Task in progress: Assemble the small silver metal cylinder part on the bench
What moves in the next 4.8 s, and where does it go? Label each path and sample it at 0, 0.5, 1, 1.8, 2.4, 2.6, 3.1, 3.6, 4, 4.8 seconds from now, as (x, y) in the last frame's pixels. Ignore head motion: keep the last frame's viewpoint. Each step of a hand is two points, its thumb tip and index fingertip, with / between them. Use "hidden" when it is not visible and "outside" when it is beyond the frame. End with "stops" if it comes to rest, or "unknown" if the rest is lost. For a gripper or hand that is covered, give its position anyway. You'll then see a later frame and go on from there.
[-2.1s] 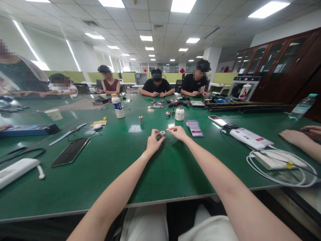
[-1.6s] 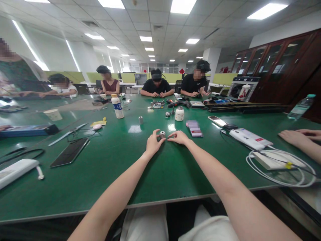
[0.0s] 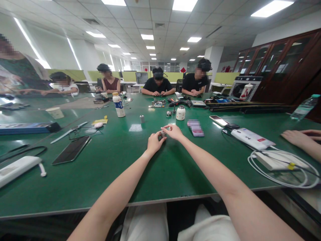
right hand: (162, 128)/(163, 130) (163, 128)/(164, 130) (167, 132)/(169, 132) (167, 127)/(168, 127) (163, 130)/(162, 129) (164, 131)/(163, 130) (170, 127)/(167, 128) (171, 126)/(168, 127) stops

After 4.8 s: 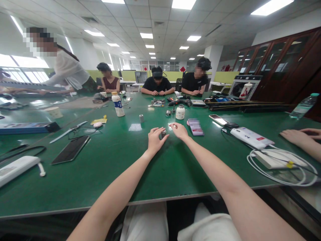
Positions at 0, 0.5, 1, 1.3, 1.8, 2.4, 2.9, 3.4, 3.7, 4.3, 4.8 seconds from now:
left hand: (167, 135)/(166, 129) (166, 135)/(166, 131) (164, 137)/(167, 135) (164, 138)/(167, 136) (164, 138)/(164, 137) (164, 136)/(159, 127) (164, 136)/(159, 127) (164, 136)/(159, 127) (165, 136)/(160, 128) (165, 136)/(162, 129) (164, 137)/(163, 130)
right hand: (171, 125)/(169, 127) (170, 126)/(169, 127) (163, 129)/(164, 129) (163, 128)/(164, 129) (168, 138)/(169, 138) (165, 127)/(166, 127) (163, 127)/(164, 131) (162, 129)/(163, 129) (169, 131)/(169, 132) (169, 135)/(169, 135) (165, 130)/(165, 129)

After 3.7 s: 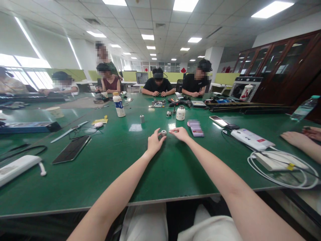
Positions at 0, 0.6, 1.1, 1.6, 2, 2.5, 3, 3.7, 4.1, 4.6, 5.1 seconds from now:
left hand: (165, 137)/(161, 128) (165, 137)/(162, 130) (164, 137)/(164, 130) (165, 137)/(165, 131) stops
right hand: (169, 132)/(170, 132) (169, 136)/(169, 136) (166, 130)/(165, 130) (165, 130)/(164, 130) (166, 130)/(165, 130) (167, 130)/(167, 130) (167, 131)/(166, 132) (170, 135)/(170, 135) (171, 134)/(170, 134) (166, 132)/(164, 132) (164, 137)/(165, 132)

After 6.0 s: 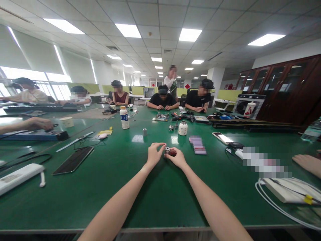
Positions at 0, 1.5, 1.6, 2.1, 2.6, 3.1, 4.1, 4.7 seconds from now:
left hand: (165, 145)/(166, 144) (169, 155)/(170, 148) (169, 155)/(170, 148) (169, 155)/(170, 148) (170, 156)/(170, 147) (167, 151)/(168, 144) (163, 146)/(165, 146) (168, 151)/(168, 145)
right hand: (165, 155)/(167, 151) (167, 147)/(166, 147) (168, 146)/(167, 147) (171, 156)/(172, 155) (169, 147)/(167, 147) (173, 145)/(172, 148) (165, 156)/(167, 152) (170, 153)/(168, 146)

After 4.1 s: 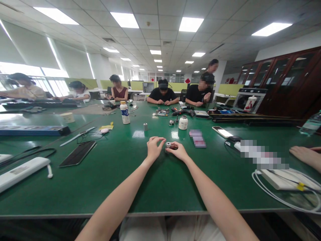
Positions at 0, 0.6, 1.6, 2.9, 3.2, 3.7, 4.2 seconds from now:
left hand: (164, 141)/(165, 140) (168, 145)/(169, 139) (170, 151)/(169, 143) (170, 147)/(168, 140) (169, 143)/(169, 142) (162, 147)/(162, 147) (168, 143)/(169, 142)
right hand: (165, 150)/(168, 146) (171, 147)/(169, 140) (172, 150)/(172, 148) (176, 137)/(173, 144) (170, 150)/(167, 144) (165, 151)/(166, 145) (166, 151)/(166, 145)

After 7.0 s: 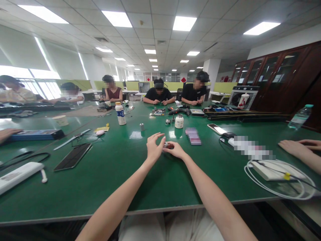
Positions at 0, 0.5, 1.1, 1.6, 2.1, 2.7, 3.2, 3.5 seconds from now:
right hand: (162, 151)/(162, 146) (163, 152)/(163, 146) (166, 143)/(164, 142) (170, 143)/(170, 143) (170, 145)/(169, 145) (165, 143)/(162, 143) (173, 139)/(172, 147) (174, 142)/(173, 148)

